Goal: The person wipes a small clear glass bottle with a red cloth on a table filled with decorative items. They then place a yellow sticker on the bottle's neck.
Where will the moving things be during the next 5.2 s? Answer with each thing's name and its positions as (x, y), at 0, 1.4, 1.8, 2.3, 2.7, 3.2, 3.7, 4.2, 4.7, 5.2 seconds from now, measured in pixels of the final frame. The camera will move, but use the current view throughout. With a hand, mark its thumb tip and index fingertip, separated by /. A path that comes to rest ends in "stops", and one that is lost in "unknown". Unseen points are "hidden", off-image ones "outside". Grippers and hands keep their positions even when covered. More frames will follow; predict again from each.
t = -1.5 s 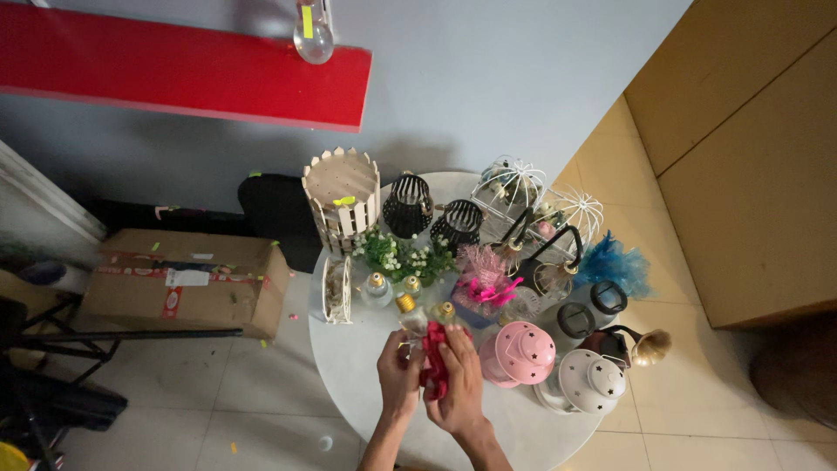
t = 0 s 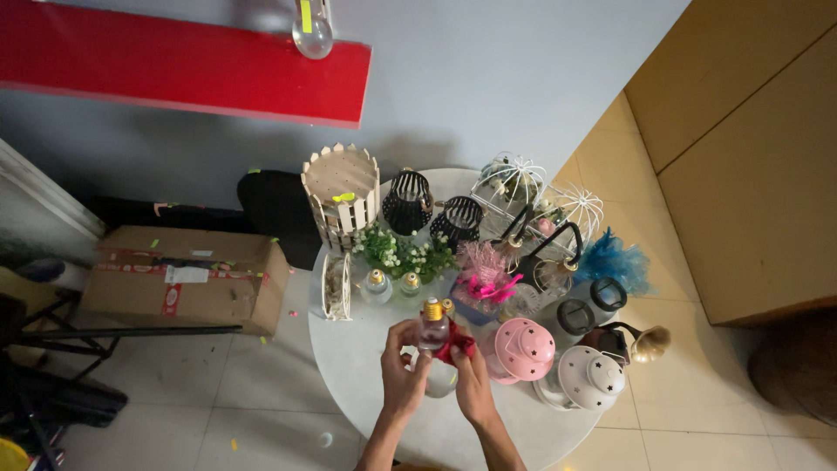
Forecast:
clear bulb-shaped glass bottle with gold cap: (435, 348) (432, 357) (442, 369) (449, 370) (445, 362) (433, 351) (450, 375) (449, 376) (435, 353) (428, 348)
red cloth: (456, 344) (456, 353) (453, 327) (473, 327) (457, 331) (453, 355) (465, 327) (468, 328) (456, 347) (454, 354)
left hand: (431, 349)/(418, 325) (423, 350)/(414, 334) (439, 359)/(432, 348) (447, 370)/(436, 352) (440, 360)/(429, 349) (425, 352)/(415, 342) (449, 365)/(440, 352) (447, 370)/(437, 354) (426, 352)/(413, 344) (421, 347)/(417, 322)
right hand: (457, 348)/(445, 330) (455, 357)/(445, 347) (472, 339)/(459, 323) (472, 334)/(477, 320) (460, 345)/(456, 331) (450, 365)/(444, 339) (470, 336)/(463, 323) (476, 333)/(473, 328) (452, 360)/(445, 342) (448, 363)/(446, 336)

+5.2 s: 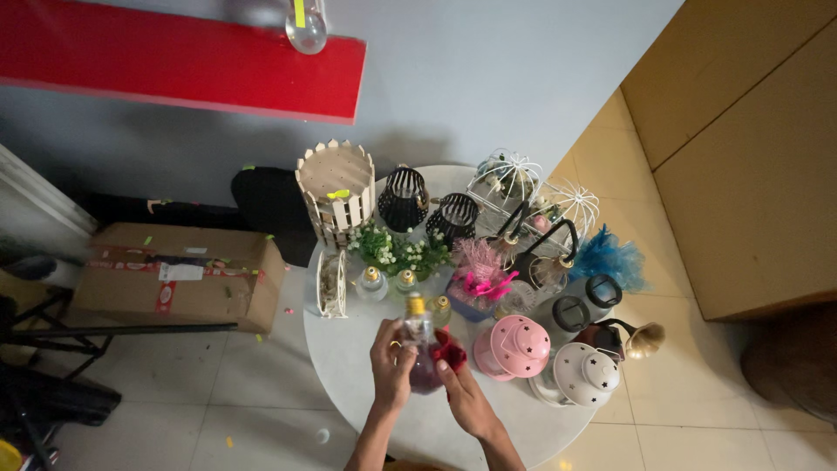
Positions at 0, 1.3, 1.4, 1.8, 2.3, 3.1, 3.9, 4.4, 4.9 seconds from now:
clear bulb-shaped glass bottle with gold cap: (421, 347) (439, 361) (435, 355) (412, 344) (413, 338) (421, 335) (429, 332) (427, 334) (433, 355)
red cloth: (447, 352) (451, 326) (450, 331) (438, 354) (433, 357) (444, 352) (447, 369) (447, 369) (460, 344)
left hand: (414, 346)/(410, 320) (433, 358)/(420, 335) (426, 355)/(414, 335) (406, 344)/(393, 337) (405, 339)/(409, 315) (427, 345)/(413, 324) (437, 347)/(410, 326) (435, 352)/(411, 327) (430, 360)/(414, 316)
right hand: (442, 361)/(439, 334) (449, 341)/(449, 318) (443, 346)/(447, 317) (429, 369)/(431, 332) (428, 376)/(432, 329) (435, 364)/(445, 340) (460, 354)/(466, 330) (462, 350)/(450, 332) (479, 346)/(460, 326)

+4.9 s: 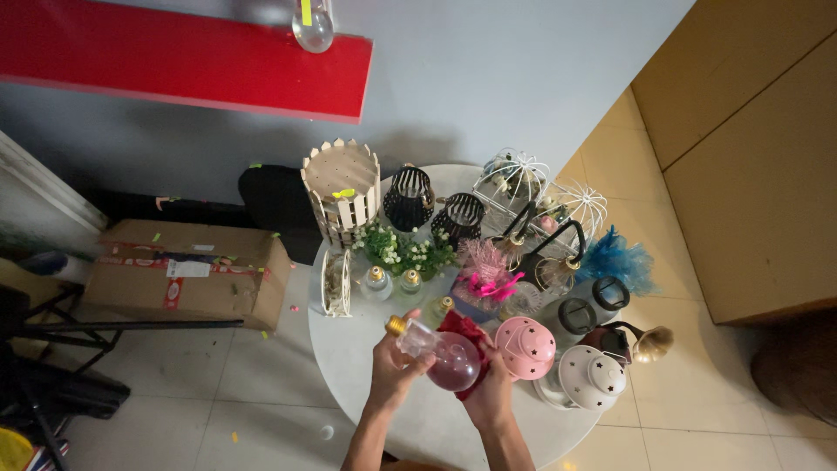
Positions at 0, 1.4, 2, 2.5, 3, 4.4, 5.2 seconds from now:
clear bulb-shaped glass bottle with gold cap: (438, 353) (426, 322) (432, 329) (434, 326) (442, 341) (417, 341) (435, 345)
red cloth: (466, 343) (458, 338) (471, 336) (454, 357) (465, 358) (436, 343) (449, 331)
left hand: (434, 357)/(419, 314) (426, 333)/(406, 319) (436, 336)/(410, 327) (439, 343)/(403, 327) (443, 356)/(412, 327) (422, 341)/(414, 320) (433, 344)/(418, 313)
right hand: (484, 344)/(466, 325) (452, 356)/(467, 318) (467, 342)/(481, 313) (473, 337)/(457, 319) (485, 330)/(458, 317) (434, 353)/(437, 324) (447, 335)/(446, 308)

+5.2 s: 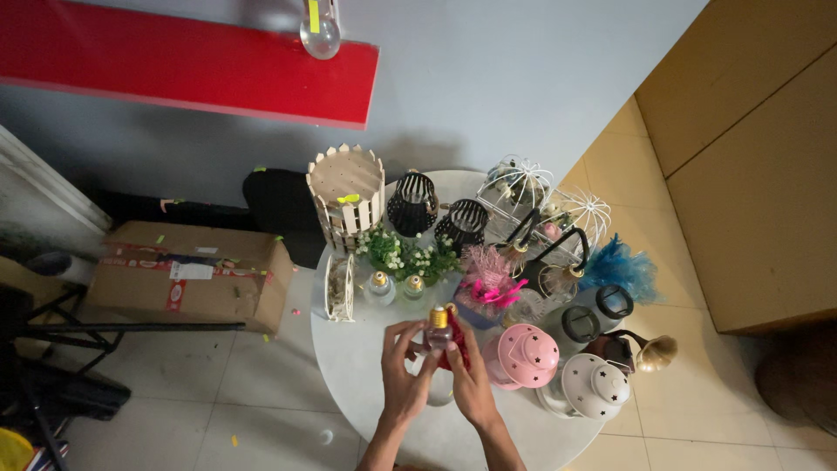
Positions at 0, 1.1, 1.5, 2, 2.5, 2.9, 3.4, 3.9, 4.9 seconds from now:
clear bulb-shaped glass bottle with gold cap: (439, 355) (446, 378) (449, 380) (436, 358) (437, 359) (432, 354) (435, 356) (434, 358) (421, 344)
red cloth: (454, 340) (458, 327) (469, 328) (456, 344) (452, 347) (453, 351) (453, 342) (453, 347) (444, 345)
left hand: (437, 353)/(423, 321) (449, 369)/(437, 339) (457, 370)/(436, 340) (434, 345)/(418, 338) (435, 347)/(425, 327) (426, 343)/(417, 324) (432, 346)/(422, 327) (429, 348)/(417, 329) (416, 334)/(404, 322)
right hand: (452, 344)/(451, 317) (465, 332)/(461, 315) (478, 329)/(474, 319) (452, 353)/(448, 331) (453, 347)/(445, 327) (452, 348)/(441, 329) (454, 351)/(453, 322) (454, 352)/(446, 330) (447, 357)/(448, 333)

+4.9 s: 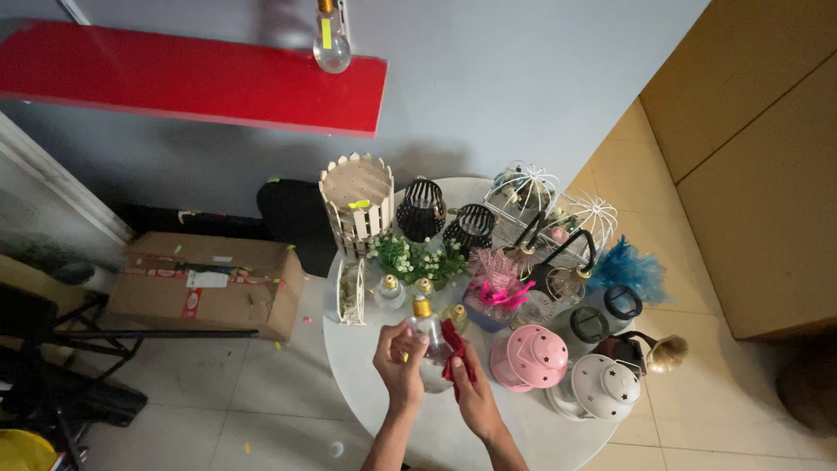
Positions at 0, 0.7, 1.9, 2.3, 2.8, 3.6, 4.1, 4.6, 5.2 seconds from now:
clear bulb-shaped glass bottle with gold cap: (429, 348) (438, 350) (439, 340) (440, 342) (444, 350) (432, 350) (446, 358) (456, 382) (480, 376)
red cloth: (452, 349) (459, 343) (467, 368) (468, 367) (473, 353) (457, 356) (463, 346) (466, 336) (517, 341)
left hand: (424, 338)/(412, 326) (440, 345)/(417, 327) (452, 355)/(413, 332) (455, 354)/(418, 334) (453, 356)/(418, 333) (440, 345)/(421, 317) (453, 349)/(439, 316) (464, 372)/(438, 321) (482, 381)/(468, 346)
right hand: (456, 361)/(456, 338) (459, 350)/(451, 330) (484, 348)/(462, 334) (480, 348)/(461, 333) (487, 338)/(472, 327) (458, 363)/(457, 340) (462, 352)/(461, 327) (476, 341)/(467, 319) (523, 336)/(518, 324)

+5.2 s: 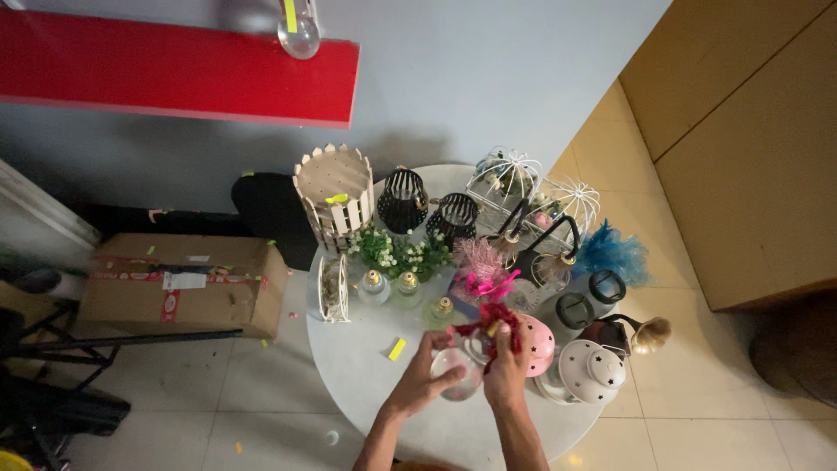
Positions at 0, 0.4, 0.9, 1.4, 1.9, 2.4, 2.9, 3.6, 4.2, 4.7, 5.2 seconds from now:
clear bulb-shaped glass bottle with gold cap: (464, 365) (476, 354) (470, 357) (470, 356) (459, 330) (449, 316) (411, 320) (357, 341) stops
red cloth: (500, 327) (502, 324) (483, 326) (486, 324) (480, 339) (474, 349) (454, 363) (460, 385) stops
left hand: (466, 369)/(451, 336) (455, 357)/(456, 339) (431, 344)/(458, 344) (430, 350)/(455, 345) (465, 359)/(435, 330) (446, 348)/(429, 331) (403, 344)/(393, 320) (340, 362)/(347, 339) (333, 370)/(350, 346) stops
right hand: (506, 323)/(500, 310) (528, 329)/(509, 314) (524, 324)/(486, 320) (528, 325)/(496, 311) (481, 349)/(494, 310) (466, 369)/(476, 338) (459, 384)/(449, 366) (398, 369)/(396, 357) (400, 361)/(395, 345) (398, 361)/(396, 348) (403, 357)/(404, 349)

